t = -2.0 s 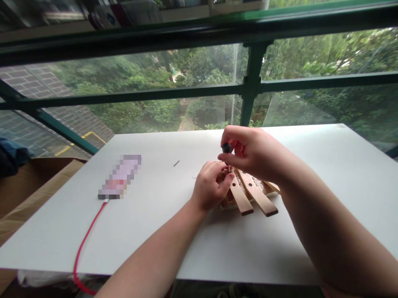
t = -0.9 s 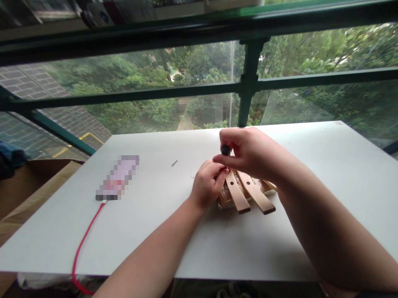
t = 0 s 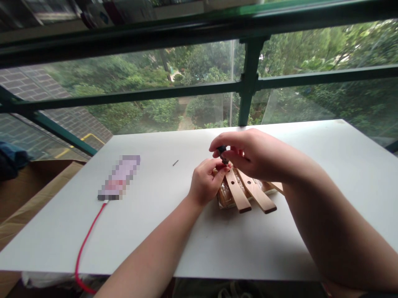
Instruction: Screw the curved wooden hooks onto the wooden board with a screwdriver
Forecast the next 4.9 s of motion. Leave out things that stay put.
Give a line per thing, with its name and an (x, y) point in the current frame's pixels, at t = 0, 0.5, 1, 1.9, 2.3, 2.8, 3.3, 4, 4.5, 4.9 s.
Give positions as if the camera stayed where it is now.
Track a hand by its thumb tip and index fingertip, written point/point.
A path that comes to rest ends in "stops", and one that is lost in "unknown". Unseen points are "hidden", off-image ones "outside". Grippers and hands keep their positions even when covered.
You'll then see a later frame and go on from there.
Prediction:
right hand: (229, 153)/(214, 153) (220, 157)/(223, 153) (220, 156)/(220, 149) (221, 152)/(224, 151) (235, 157)/(216, 151) (226, 155)/(229, 153) (226, 158)/(219, 145) (227, 160)/(227, 160) (223, 159)/(239, 155) (223, 158)/(239, 153)

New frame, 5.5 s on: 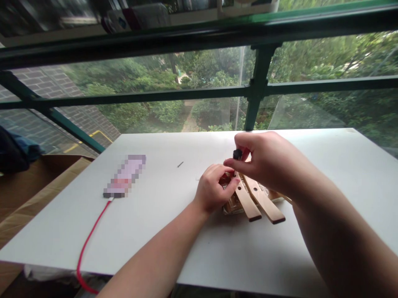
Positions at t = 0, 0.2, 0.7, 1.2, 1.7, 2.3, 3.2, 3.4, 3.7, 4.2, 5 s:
left hand: (236, 178)/(233, 176) (236, 179)/(233, 176) (232, 175)/(232, 174) (232, 175)/(235, 173) (233, 174)/(231, 173) (231, 174)/(233, 171) (226, 175)/(232, 171) (226, 176)/(233, 172) (227, 176)/(232, 172) (228, 176)/(232, 173) (232, 175)/(233, 173)
right hand: (231, 161)/(247, 158) (232, 160)/(248, 158) (237, 166)/(228, 154) (237, 158)/(233, 155) (228, 158)/(247, 154) (244, 157)/(225, 155) (239, 155)/(236, 154) (237, 155)/(235, 152) (237, 157)/(230, 146) (236, 158)/(233, 152) (242, 156)/(225, 153)

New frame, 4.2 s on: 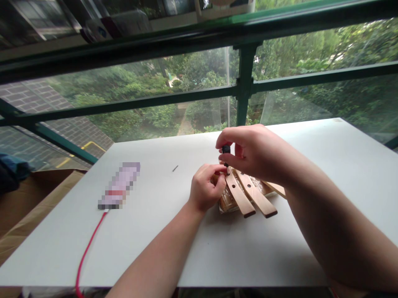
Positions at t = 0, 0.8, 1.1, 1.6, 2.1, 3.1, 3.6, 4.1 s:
left hand: (221, 175)/(226, 172) (225, 174)/(227, 172) (222, 174)/(228, 173) (218, 168)/(216, 158) (222, 167)/(222, 163) (222, 164)/(221, 158) (224, 165)/(223, 160) (223, 166)/(223, 161)
right hand: (226, 157)/(222, 152) (231, 155)/(214, 154) (221, 157)/(223, 152) (220, 153)/(224, 147) (223, 159)/(214, 154) (226, 157)/(214, 152) (225, 157)/(218, 152) (222, 158)/(218, 151)

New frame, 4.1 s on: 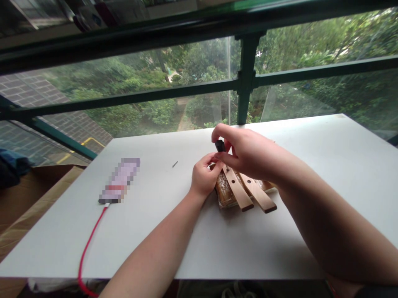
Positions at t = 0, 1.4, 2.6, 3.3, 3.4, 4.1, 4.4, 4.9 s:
stubby black screwdriver: (221, 148) (227, 154) (227, 151) (225, 149) stops
left hand: (222, 162)/(223, 157) (223, 162)/(225, 153) (229, 178)/(226, 167) (226, 171)/(225, 167) (225, 169)/(223, 166) stops
right hand: (222, 154)/(218, 146) (226, 160)/(235, 152) (234, 154)/(223, 154) (227, 156)/(229, 155) (223, 157)/(233, 154) (228, 154)/(216, 156) (225, 154)/(224, 154) (219, 156)/(222, 151)

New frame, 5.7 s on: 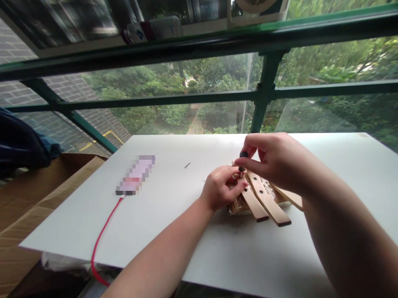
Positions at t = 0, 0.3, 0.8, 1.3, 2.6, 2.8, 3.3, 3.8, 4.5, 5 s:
left hand: (246, 183)/(242, 177) (246, 186)/(242, 174) (246, 186)/(243, 174) (246, 185)/(241, 176) (236, 182)/(241, 176) stops
right hand: (241, 161)/(252, 161) (240, 157)/(260, 156) (243, 156)/(243, 151) (252, 159)/(237, 158) (249, 169)/(232, 165) (250, 163)/(233, 157) (242, 166)/(240, 161) (241, 160)/(236, 159) (247, 163)/(241, 160) (242, 164)/(240, 167)

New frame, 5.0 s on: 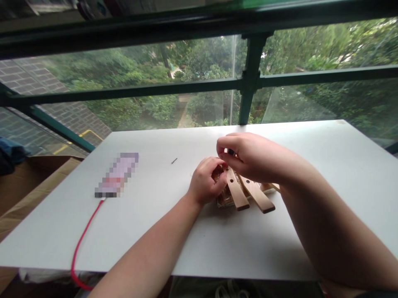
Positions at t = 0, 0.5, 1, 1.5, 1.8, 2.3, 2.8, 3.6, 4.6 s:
curved wooden hook: (234, 187) (234, 186) (234, 185) (235, 183) (234, 180) (235, 175) (235, 178) (234, 180) (233, 185)
left hand: (224, 174)/(226, 167) (226, 174)/(228, 166) (224, 173)/(229, 166) (224, 174)/(229, 167) (224, 174)/(227, 163) (226, 174)/(229, 165) (227, 174)/(229, 164) (226, 173)/(228, 163) (225, 166)/(226, 161)
right hand: (226, 156)/(225, 159) (229, 148)/(240, 154) (234, 154)/(243, 157) (224, 151)/(229, 141) (220, 154)/(223, 143) (231, 161)/(234, 148) unknown

